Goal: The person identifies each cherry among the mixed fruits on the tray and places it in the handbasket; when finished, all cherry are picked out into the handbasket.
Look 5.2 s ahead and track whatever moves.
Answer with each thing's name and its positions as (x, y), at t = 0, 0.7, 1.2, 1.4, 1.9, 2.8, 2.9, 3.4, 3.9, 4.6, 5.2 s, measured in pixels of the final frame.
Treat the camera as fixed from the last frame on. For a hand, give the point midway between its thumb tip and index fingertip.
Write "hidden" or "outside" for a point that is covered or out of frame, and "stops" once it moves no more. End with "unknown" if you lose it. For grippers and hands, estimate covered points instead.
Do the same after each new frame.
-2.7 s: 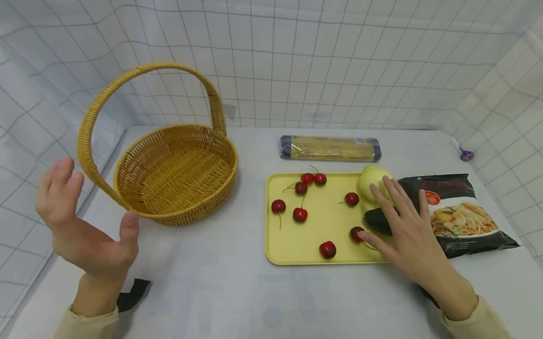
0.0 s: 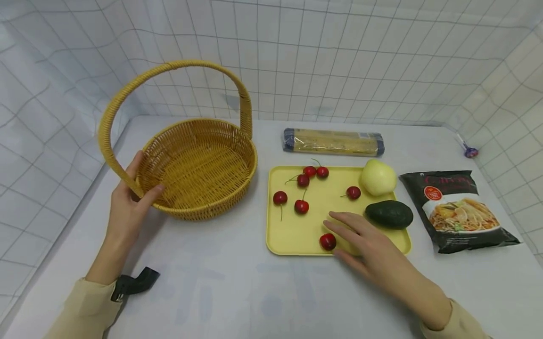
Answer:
red cherry: (327, 242) (324, 232) (296, 199) (282, 183) (237, 149) (179, 153) stops
right hand: (320, 238) (311, 234) (282, 203) (267, 186) (224, 153) (224, 144) (229, 143) (270, 146) (292, 151) (307, 170) (307, 171)

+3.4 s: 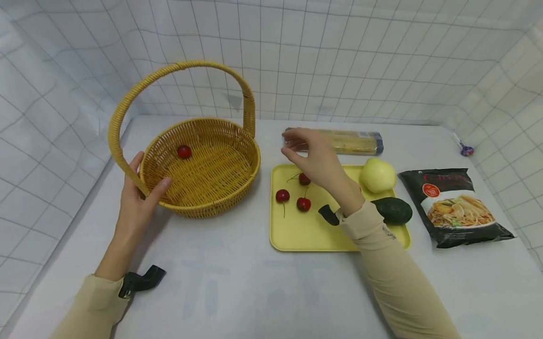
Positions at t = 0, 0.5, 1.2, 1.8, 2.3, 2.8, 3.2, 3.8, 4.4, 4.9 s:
red cherry: (323, 171) (323, 171) (320, 171) (319, 170) (312, 160) (282, 158) (262, 158) (185, 174) stops
right hand: (273, 145) (294, 150) (309, 168) (309, 170) (302, 161) (272, 158) (254, 160) (251, 154) (278, 142) (294, 141)

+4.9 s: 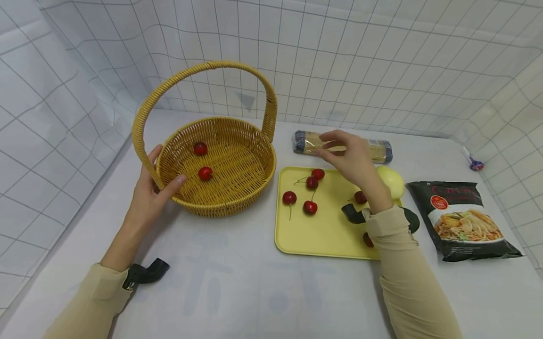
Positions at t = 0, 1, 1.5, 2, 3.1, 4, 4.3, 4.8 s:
red cherry: (318, 174) (316, 175) (319, 174) (312, 157) (234, 188) stops
right hand: (310, 147) (305, 176) (308, 176) (299, 158) (254, 170) (289, 159) (294, 165) (295, 181)

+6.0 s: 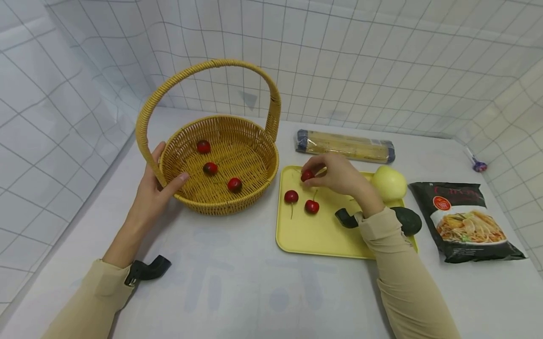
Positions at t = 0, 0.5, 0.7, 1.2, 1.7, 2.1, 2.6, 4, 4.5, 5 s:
dark red cherry: (308, 176) (305, 166) (303, 164) (292, 150) (252, 188) stops
dark red cherry: (291, 197) (291, 197) (291, 197) (291, 197) (291, 197) (291, 197) (291, 197) (294, 187) (287, 150) (202, 176)
right hand: (294, 179) (291, 168) (289, 165) (279, 152) (267, 147) (277, 158) (290, 179) (285, 189) (276, 154) (273, 141)

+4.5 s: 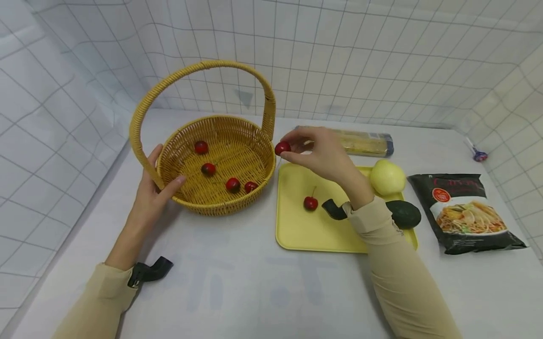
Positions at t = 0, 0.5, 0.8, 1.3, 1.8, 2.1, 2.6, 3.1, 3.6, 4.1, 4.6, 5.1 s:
dark red cherry: (283, 148) (198, 177) stops
red cherry: (311, 203) (311, 203) (311, 203) (311, 203) (311, 203) (309, 201) (307, 201) (307, 197) (309, 189) (308, 189) (307, 188) (300, 170)
right hand: (272, 153) (269, 139) (288, 160) (296, 188) (299, 200) (298, 204) (296, 204) (296, 200) (297, 193) (297, 192) (296, 190) (289, 173)

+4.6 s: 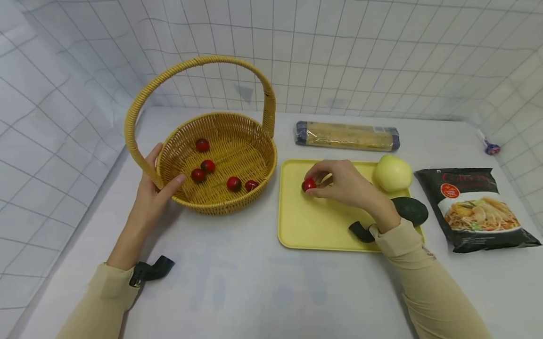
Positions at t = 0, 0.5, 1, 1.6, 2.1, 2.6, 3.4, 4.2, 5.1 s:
red cherry: (309, 186) (302, 167) (269, 148) (238, 169) stops
dark red cherry: hidden hidden (365, 191) (365, 191) (365, 191) (365, 191) (365, 193) (342, 196) (341, 194)
right hand: (298, 188) (290, 171) (258, 154) (264, 143) (277, 151) (318, 167) (349, 188) (331, 197) (329, 195)

